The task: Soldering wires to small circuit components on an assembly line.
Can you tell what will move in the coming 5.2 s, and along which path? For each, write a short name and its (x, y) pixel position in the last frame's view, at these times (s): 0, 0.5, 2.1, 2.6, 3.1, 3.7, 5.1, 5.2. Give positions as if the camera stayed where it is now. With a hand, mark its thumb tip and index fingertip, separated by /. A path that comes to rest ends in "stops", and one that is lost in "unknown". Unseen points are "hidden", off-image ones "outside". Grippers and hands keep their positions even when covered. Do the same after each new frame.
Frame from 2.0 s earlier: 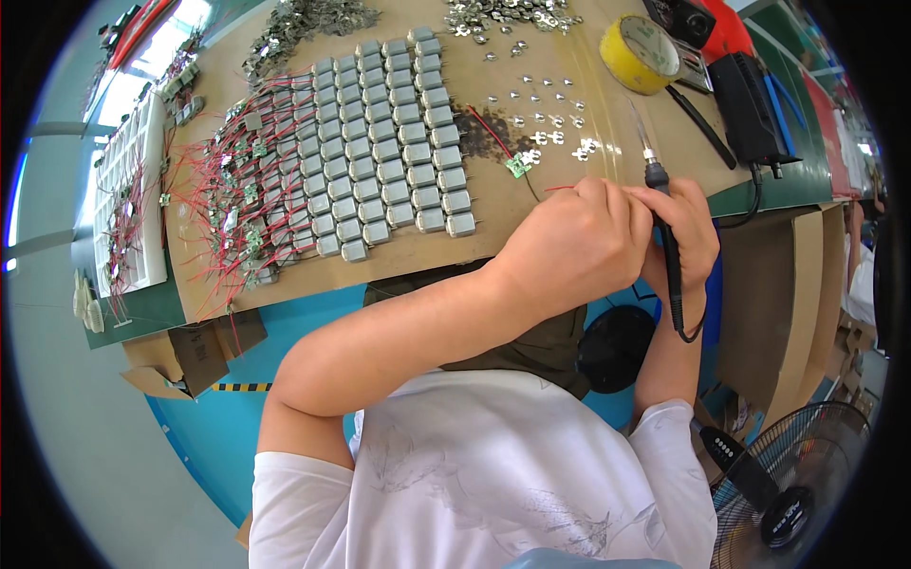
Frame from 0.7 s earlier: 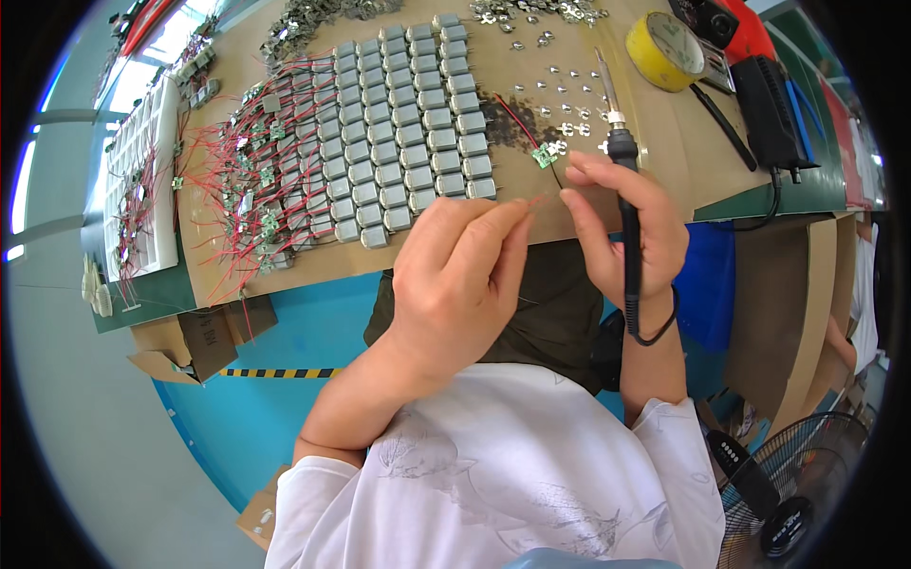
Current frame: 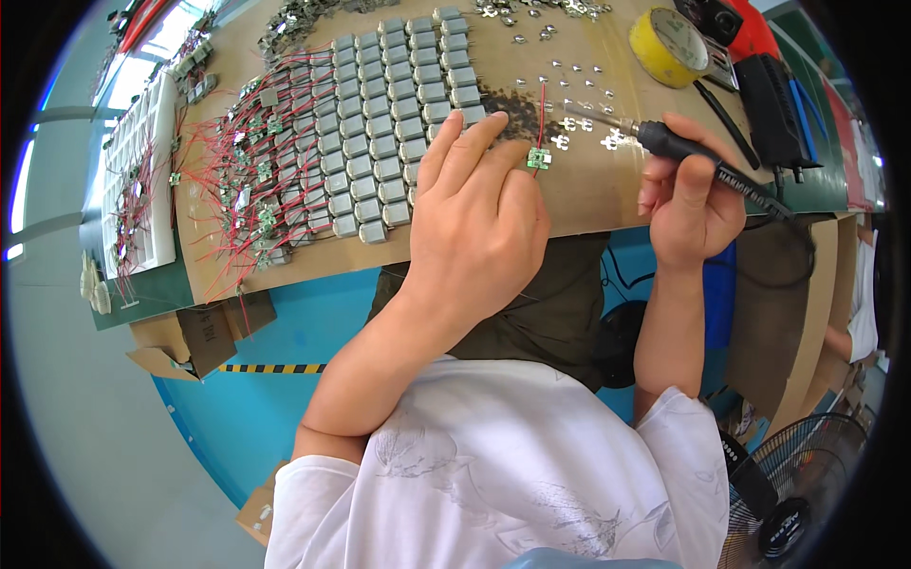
black soldering iron: (675, 147) (650, 166) (638, 169) (648, 165) (657, 150) (634, 149) (664, 169) (664, 168)
right hand: (693, 160)/(671, 120) (667, 146)/(646, 147) (655, 142)/(634, 146) (664, 141)/(642, 145) (680, 137)/(655, 130) (608, 160)/(609, 137) (639, 173)/(636, 156) (636, 171)/(634, 155)

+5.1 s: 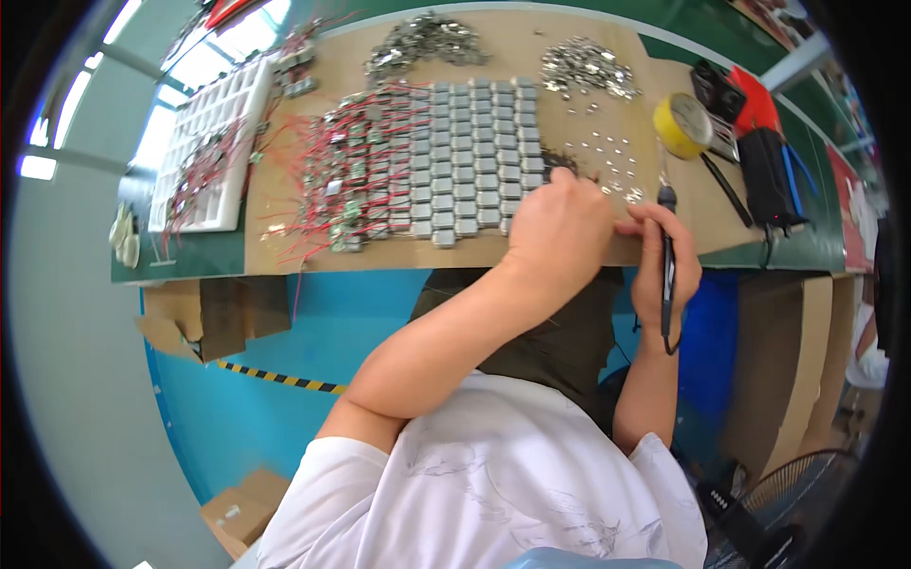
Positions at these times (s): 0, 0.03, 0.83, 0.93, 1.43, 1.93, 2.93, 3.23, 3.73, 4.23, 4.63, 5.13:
black soldering iron: (668, 218) (667, 217) (661, 185) (645, 172) (566, 135) (530, 129) (547, 73) (528, 97) (513, 111) stops
small green circuit board with red and black wires: hidden hidden (580, 245) (564, 244) (490, 231) (452, 209) (424, 144) stops
thin silver solder wire: hidden hidden (547, 318) (542, 316) (504, 291) stops
left hand: (584, 225)/(575, 211) (583, 224)/(574, 210) (590, 231)/(584, 227) (573, 236)/(566, 230) (500, 206)/(505, 187) (476, 187)/(482, 174) (416, 148)/(406, 144) (411, 145)/(402, 140) stops
right hand: (649, 220)/(648, 207) (647, 219)/(646, 206) (635, 214)/(654, 163) (611, 205)/(633, 158) (535, 174)/(550, 121) (496, 167)/(506, 123) (546, 60)/(531, 62) (535, 86)/(518, 78) (517, 104)/(505, 95) stops

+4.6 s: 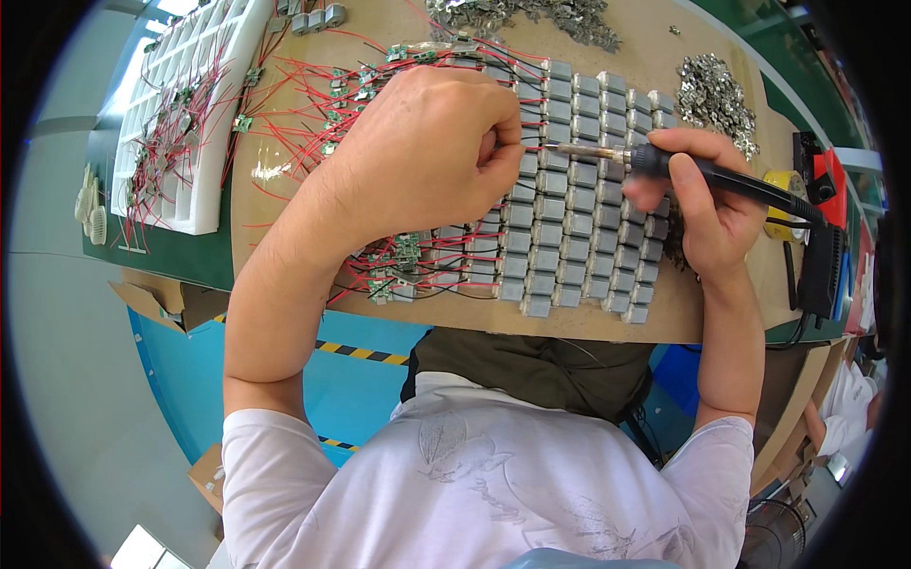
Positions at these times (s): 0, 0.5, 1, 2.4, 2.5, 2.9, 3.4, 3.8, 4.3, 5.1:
black soldering iron: (665, 162) (676, 165) (679, 167) (681, 170) (680, 171) (677, 175) (664, 179) stops
small green circuit board with red and black wires: (524, 149) (524, 149) (524, 149) (489, 165) stops
left hand: (501, 145)/(497, 141) (501, 146)/(496, 141) (503, 146)/(498, 142) (498, 181)/(506, 152) (501, 179)/(510, 157) (505, 169)/(496, 157) (497, 159)/(492, 150) stops
right hand: (672, 158)/(658, 133) (684, 159)/(666, 134) (689, 160)/(675, 136) (691, 160)/(677, 142) (688, 162)/(677, 143) (686, 166)/(673, 145) (672, 169)/(660, 150) stops

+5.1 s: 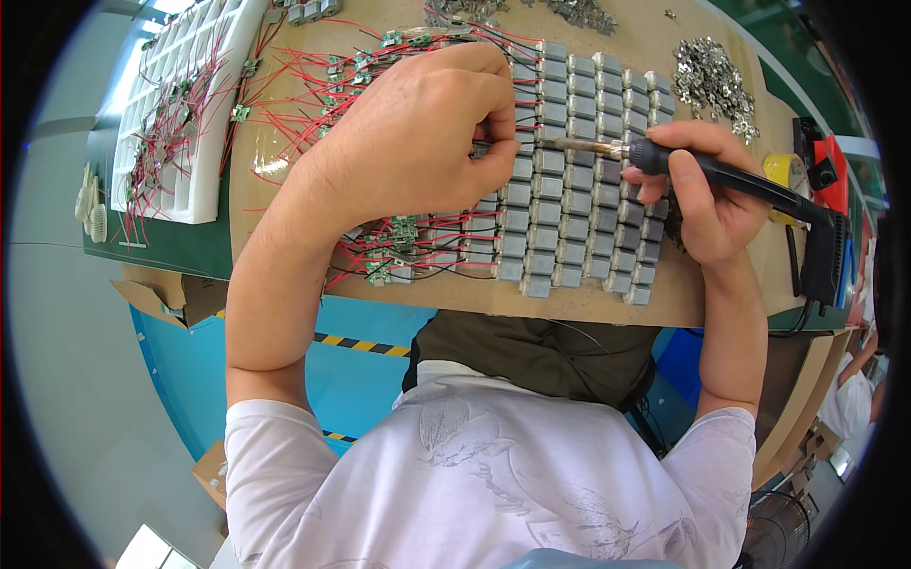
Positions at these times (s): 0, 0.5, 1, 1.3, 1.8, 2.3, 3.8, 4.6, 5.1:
black soldering iron: (663, 159) (673, 156) (683, 152) (690, 145) (724, 143) (723, 137) (695, 149) (678, 155) (692, 142)
small green circuit board with red and black wires: hidden hidden hidden hidden hidden hidden (594, 213) (573, 198) (548, 222)
left hand: (493, 136)/(485, 130) (494, 137)/(486, 130) (493, 137)/(485, 130) (498, 140)/(490, 128) (300, 48)/(302, 29) (172, 146)/(167, 142) (522, 207)/(516, 216) (539, 203)/(553, 120) (560, 234)/(569, 202)

